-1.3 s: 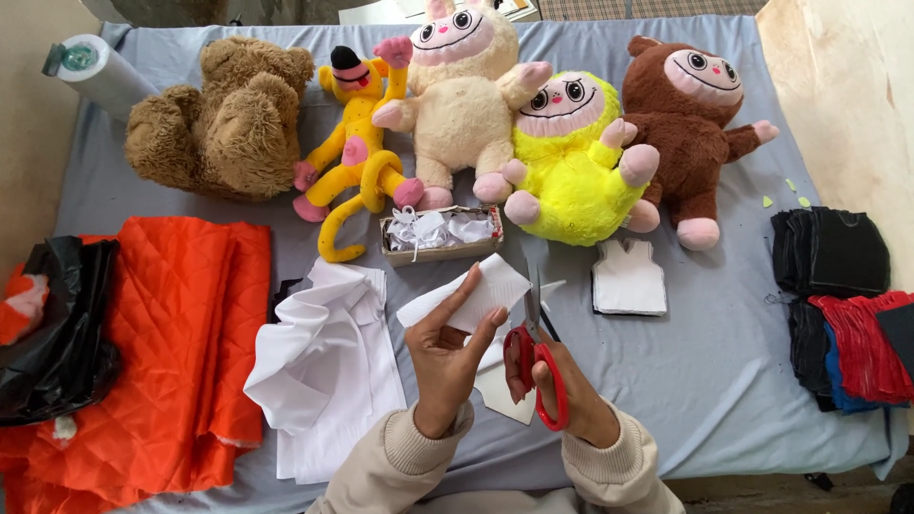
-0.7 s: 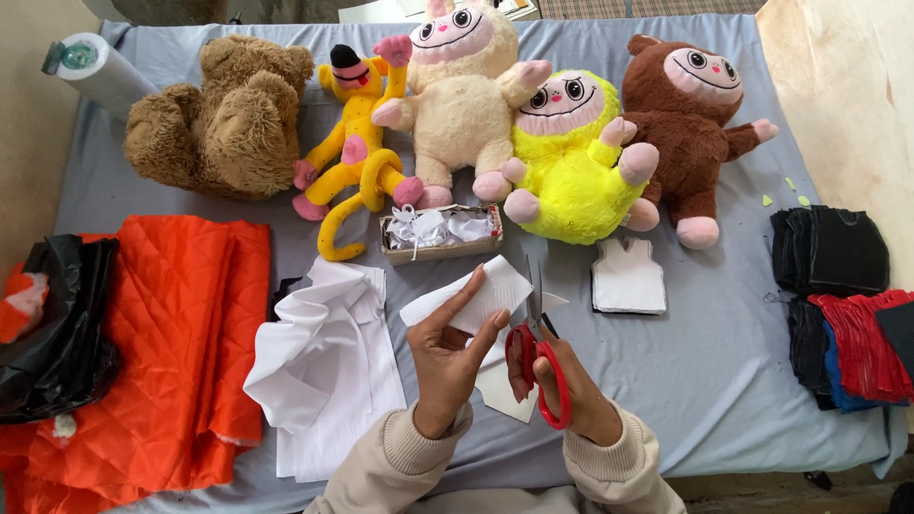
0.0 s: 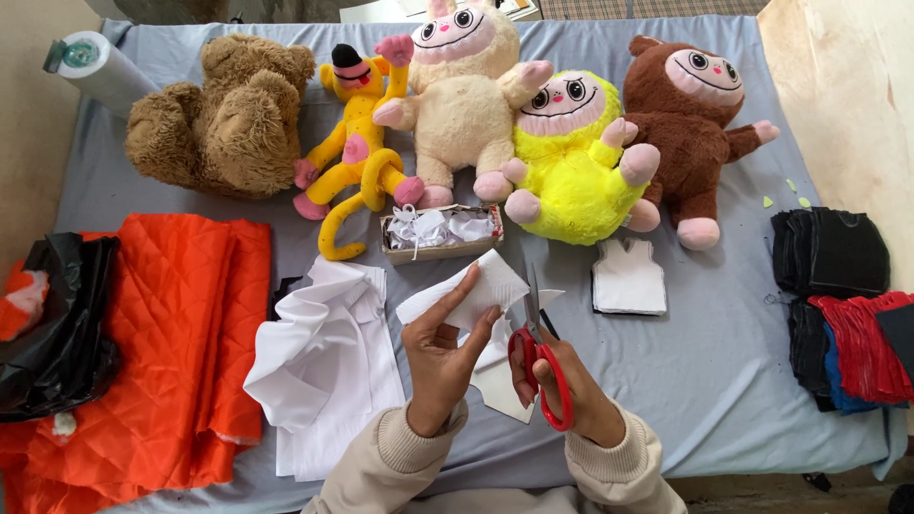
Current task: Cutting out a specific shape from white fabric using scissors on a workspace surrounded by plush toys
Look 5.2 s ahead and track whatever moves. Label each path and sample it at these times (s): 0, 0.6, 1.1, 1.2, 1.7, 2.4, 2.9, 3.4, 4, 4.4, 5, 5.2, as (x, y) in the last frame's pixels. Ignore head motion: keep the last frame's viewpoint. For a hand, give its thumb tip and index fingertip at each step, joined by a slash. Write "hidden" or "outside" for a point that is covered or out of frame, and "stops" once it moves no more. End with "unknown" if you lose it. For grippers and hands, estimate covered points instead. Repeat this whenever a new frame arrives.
red-handled scissors: (537, 348) (532, 357) (531, 358) (533, 348) (506, 356) (511, 346) stops
white shirt-shaped fabric piece: (467, 293) (459, 284) (457, 285) (456, 284) (462, 304) (511, 332) (483, 332) (479, 334) (485, 339) (593, 308) (626, 273) (627, 275)
left hand: (497, 312)/(473, 271) (490, 302)/(468, 262) (489, 304)/(470, 261) (486, 304)/(467, 260) (479, 328)/(470, 264) (508, 344)/(495, 268) (470, 335)/(462, 258) (464, 337)/(443, 341) (472, 335)/(480, 313) (464, 322)/(465, 300) stops
right hand: (540, 362)/(518, 378) (534, 373)/(516, 382) (535, 368)/(516, 380) (531, 357)/(521, 378) (498, 362)/(519, 342) (528, 355)/(539, 337) (521, 352)/(531, 342) (500, 332)/(509, 330) (503, 342)/(500, 335) (612, 305)/(603, 289) (656, 279)/(651, 259) (660, 283)/(654, 263)

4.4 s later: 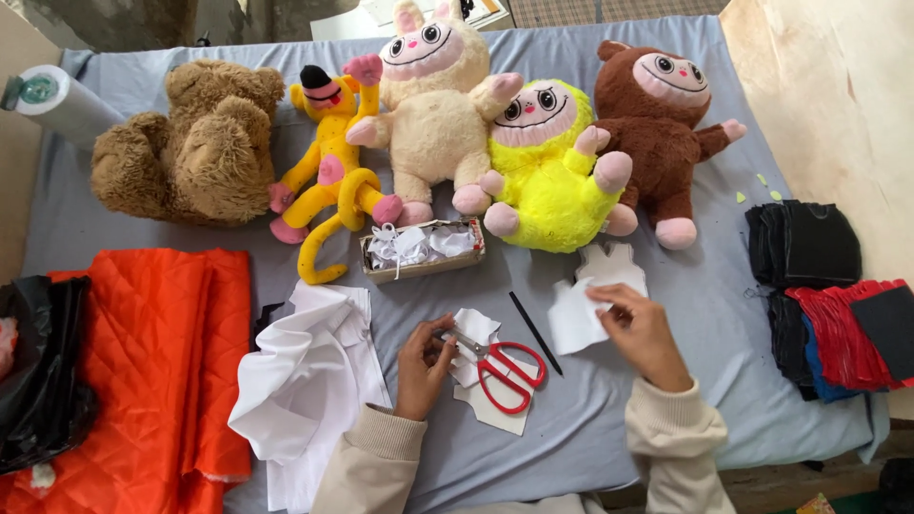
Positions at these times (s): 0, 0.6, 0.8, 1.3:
white shirt-shaped fabric piece: (578, 316) (608, 277) stops
right hand: (597, 312)/(586, 296) (638, 282)/(632, 262) stops

